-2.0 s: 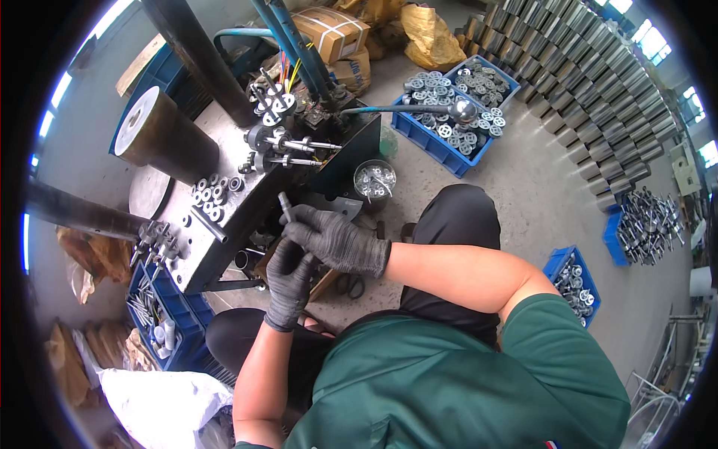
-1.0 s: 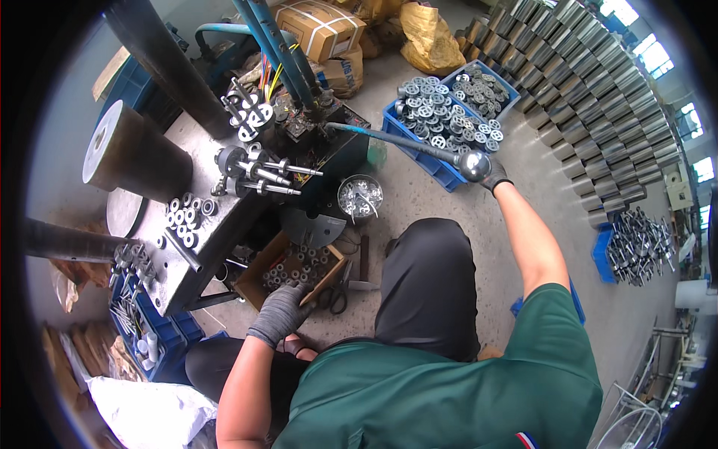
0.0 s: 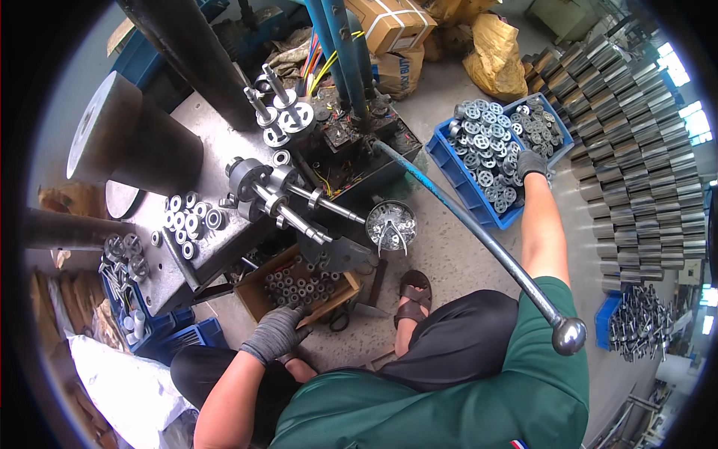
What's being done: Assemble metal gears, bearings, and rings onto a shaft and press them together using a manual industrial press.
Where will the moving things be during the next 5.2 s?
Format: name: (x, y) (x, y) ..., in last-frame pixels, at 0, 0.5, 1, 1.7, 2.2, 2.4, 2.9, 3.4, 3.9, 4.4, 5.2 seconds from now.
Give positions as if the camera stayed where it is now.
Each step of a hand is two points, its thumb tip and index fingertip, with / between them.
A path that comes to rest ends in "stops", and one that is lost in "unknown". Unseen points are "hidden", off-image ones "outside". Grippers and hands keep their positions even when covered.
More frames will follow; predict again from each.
steel shaft: hidden hidden hidden hidden (322, 338) (298, 314) (279, 287) (248, 289) (241, 270) (243, 267) (208, 296)
small steel ring: hidden hidden hidden hidden hidden hidden (281, 291) (238, 279) (224, 256) (227, 254) (194, 286)
round slotted metal gear: hidden hidden (514, 166) (463, 224) (258, 342) (258, 328) (266, 275) (298, 286) (87, 189) (111, 86) (78, 126)
dark steel sleeve tube: (181, 259) (181, 259) (181, 259) (181, 259) (181, 259) (181, 259) (181, 259) (181, 259) (186, 248) (188, 247) (146, 257)
press lever with ball knob: (471, 224) (471, 224) (471, 224) (471, 224) (471, 224) (471, 224) (471, 224) (471, 224) (471, 224) (471, 224) (438, 207)
left hand: (306, 333)/(307, 313) (309, 332)/(305, 314) (308, 333)/(306, 315) (324, 332)/(321, 312) (320, 341)/(327, 320) (310, 328)/(316, 305) (299, 315)/(303, 306) (262, 294)/(271, 290) (240, 275)/(237, 253) (245, 269)/(231, 245) (213, 298)/(186, 268)
right hand: (522, 159)/(522, 159) (512, 157)/(512, 157) (507, 165)/(530, 166) (456, 239)/(458, 214) (271, 359)/(256, 308) (265, 340)/(256, 291) (269, 287)/(276, 234) (307, 287)/(307, 256) (101, 191)/(105, 138) (107, 97)/(123, 55) (512, 287)/(503, 265)

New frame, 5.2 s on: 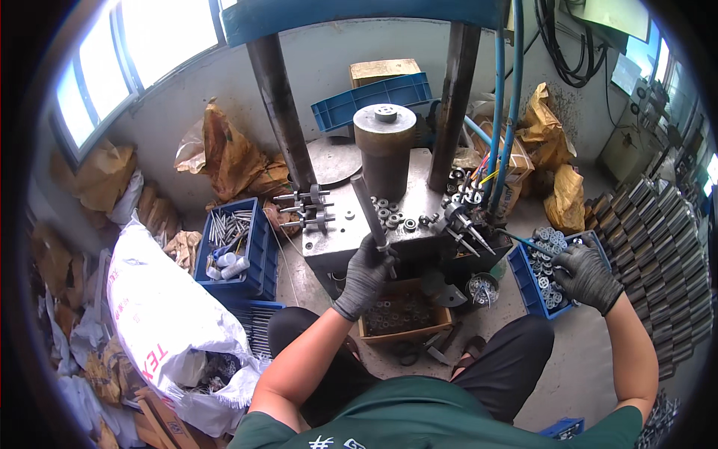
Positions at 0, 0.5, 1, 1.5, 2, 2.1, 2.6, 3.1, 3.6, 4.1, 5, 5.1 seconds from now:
steel shaft: (388, 258) (367, 97) (374, 96) (373, 96) (380, 93) (383, 91) (381, 92) (382, 94) hidden hidden hidden hidden
small steel ring: (383, 247) (355, 89) (371, 82) (372, 78) (378, 79) (381, 79) (379, 78) (381, 82) hidden hidden hidden hidden
dark steel sleeve tube: (368, 210) (313, 63) (359, 42) (365, 39) (371, 45) (376, 46) (374, 47) (377, 53) (377, 58) (374, 62) stops
press lever with ball knob: (532, 245) (534, 210) (531, 207) (531, 240) (525, 263) (527, 265) (526, 263) (526, 263) (541, 214) (527, 260) stops
left hand: (392, 260)/(385, 234) (368, 92)/(355, 79) (376, 84)/(374, 72) (377, 85)/(373, 71) (383, 86)/(382, 90) (387, 87)/(386, 92) (386, 87)/(385, 89) (389, 87)/(389, 90) (389, 87)/(392, 91) (386, 89)/(386, 92) (383, 81)/(384, 91) (382, 82)/(383, 91)
right hand: (560, 272)/(556, 262) (549, 151)/(559, 134) (547, 157)/(548, 152) (552, 249)/(552, 235) (543, 307)/(545, 305) (542, 312)/(546, 311) (542, 307)/(547, 308) (544, 306)/(549, 307) (568, 161)/(565, 148) (551, 303)/(546, 296) (543, 317)/(543, 312) (542, 311)/(541, 306)

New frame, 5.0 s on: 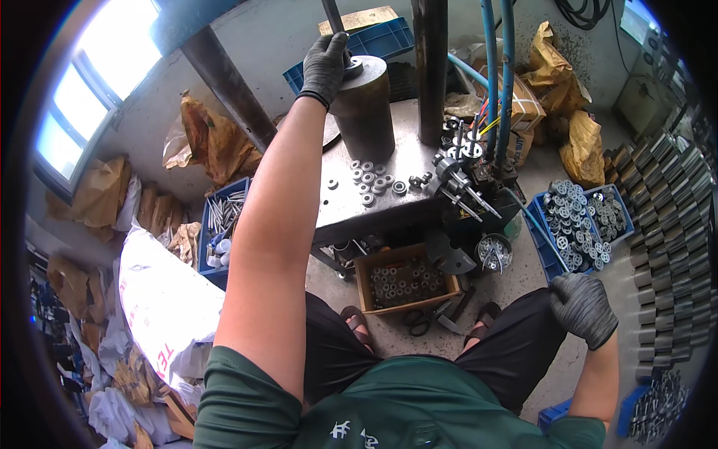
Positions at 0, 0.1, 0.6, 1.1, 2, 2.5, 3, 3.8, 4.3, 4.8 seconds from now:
steel shaft: hidden hidden hidden hidden hidden (375, 250) (395, 265) (407, 253) (357, 215) (289, 187)
small steel ring: hidden hidden hidden hidden hidden hidden hidden (412, 258) (364, 227) hidden
round slotted metal gear: (352, 68) (352, 68) (352, 68) (352, 68) (371, 206) (378, 254) (405, 284) (427, 273) (376, 245) (296, 184)
dark steel sleeve tube: (333, 17) (332, 17) (333, 18) (335, 20) (344, 61) (351, 202) (356, 196) stops
press lever with ball knob: (542, 232) (540, 229) (540, 220) (550, 203) (545, 153) (543, 196) (558, 215) stops
left hand: (342, 33)/(347, 43) (342, 34)/(347, 43) (344, 38)/(348, 46) (345, 38)/(350, 42) (361, 78)/(352, 62) (363, 220)/(373, 227) (399, 253)/(404, 257) (417, 270)/(417, 247) (369, 229)/(368, 217) (264, 190)/(268, 186)
right hand: (557, 296)/(557, 290) (556, 291)/(555, 283) (569, 270)/(564, 255) (587, 197)/(583, 183) (556, 77)/(562, 75) (569, 178)/(569, 171) (441, 277)/(439, 266) (451, 265)/(426, 279) (444, 273)/(422, 284) (429, 285)/(415, 289)

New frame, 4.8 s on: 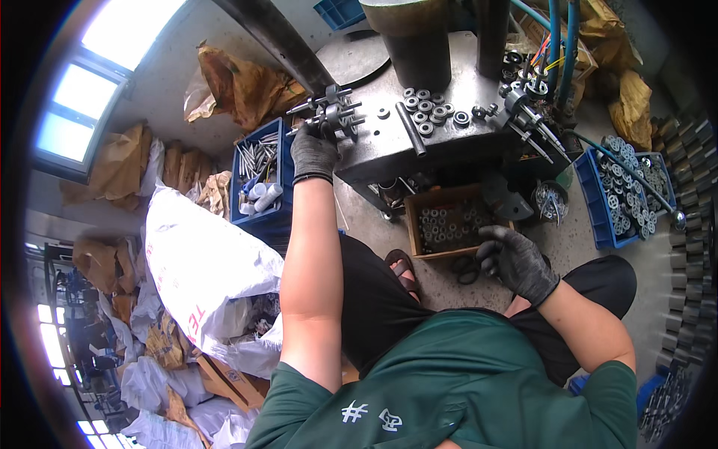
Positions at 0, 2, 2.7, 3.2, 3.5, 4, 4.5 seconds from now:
steel shaft: hidden hidden hidden hidden hidden (305, 265) (358, 138)
small steel ring: hidden (531, 234) hidden hidden hidden hidden (524, 180)
left hand: (297, 127)/(301, 123) (314, 195)/(309, 184) (314, 278)/(307, 275) (314, 279)/(298, 277) (311, 277)/(296, 272) (307, 269)/(307, 268) (386, 170)/(389, 135)
right hand: (492, 229)/(475, 233) (533, 229)/(521, 222) (562, 226)/(554, 227) (561, 217)/(551, 220) (561, 217)/(551, 220) (556, 218)/(544, 218) (529, 193)/(519, 170)

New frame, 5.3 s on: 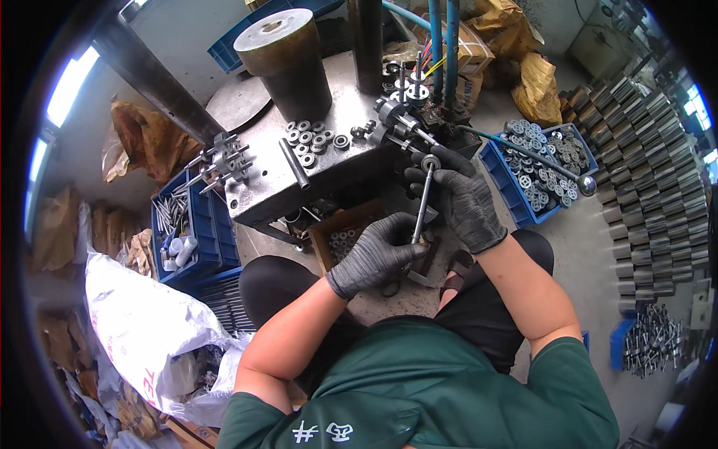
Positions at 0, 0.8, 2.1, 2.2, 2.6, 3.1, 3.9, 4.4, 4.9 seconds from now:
steel shaft: (424, 203) (411, 216) hidden hidden hidden hidden hidden hidden hidden
left hand: (426, 252)/(425, 230) (413, 253)/(415, 233) (399, 268)/(403, 251) (400, 269)/(401, 254) (390, 274)/(389, 261) (390, 278)/(387, 264) (387, 283)/(387, 269) (387, 283)/(385, 268) (381, 283)/(379, 269)
right hand: (438, 175)/(427, 150) (414, 174)/(402, 176) (536, 227)/(537, 222) (540, 226)/(542, 222) (537, 194)/(537, 192) (524, 179)/(523, 181) (517, 185)/(518, 185) (518, 175)/(526, 182) (520, 183)/(528, 186)

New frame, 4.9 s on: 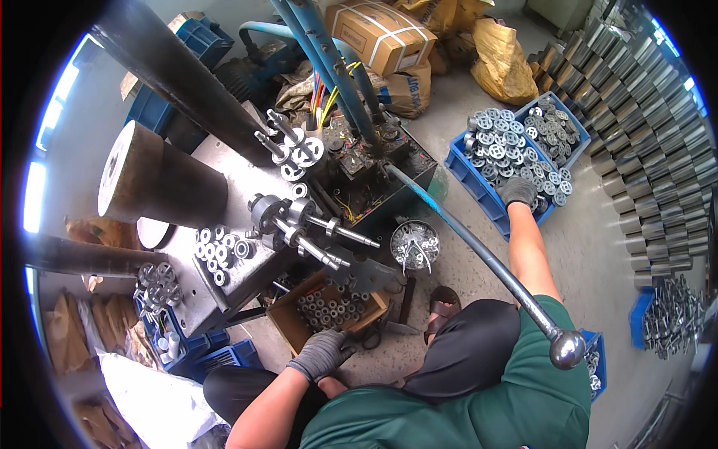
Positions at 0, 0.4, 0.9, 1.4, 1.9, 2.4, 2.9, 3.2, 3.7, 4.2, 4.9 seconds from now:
dark steel sleeve tube: (210, 284) (210, 284) (210, 284) (210, 284) (210, 284) (210, 284) (207, 285) (212, 278) (213, 272) (213, 276) (69, 210)
press lever with ball knob: (477, 246) (477, 246) (477, 246) (477, 246) (477, 246) (477, 246) (477, 246) (477, 246) (477, 246) (477, 246) (423, 171)
steel shaft: hidden hidden hidden (360, 349) (336, 332) (281, 312) (268, 304) (268, 295) (270, 288) (267, 292) (118, 230)
small steel ring: hidden hidden hidden hidden hidden (271, 305) (249, 291) (250, 283) (253, 277) (249, 281) (99, 225)
round slotted metal gear: hidden (516, 197) (556, 228) (374, 341) (289, 343) (304, 319) (216, 309) (106, 196) (123, 139) (112, 160) (112, 160)
left hand: (351, 352)/(348, 335) (354, 351)/(350, 337) (365, 350)/(359, 337) (365, 361)/(365, 340) (349, 350)/(351, 329) (294, 317)/(297, 310) (271, 304)/(276, 296) (272, 297)/(274, 286) (272, 292)/(266, 273) (269, 292)/(260, 272) (115, 226)/(92, 216)
right hand: (500, 186)/(511, 186) (508, 194)/(523, 196) (545, 224)/(547, 223) (387, 357)/(368, 313) (296, 364)/(286, 315) (311, 329)/(307, 291) (230, 311)/(224, 279) (112, 209)/(123, 152) (127, 147)/(135, 109) (295, 249)/(274, 230) (431, 34)/outside

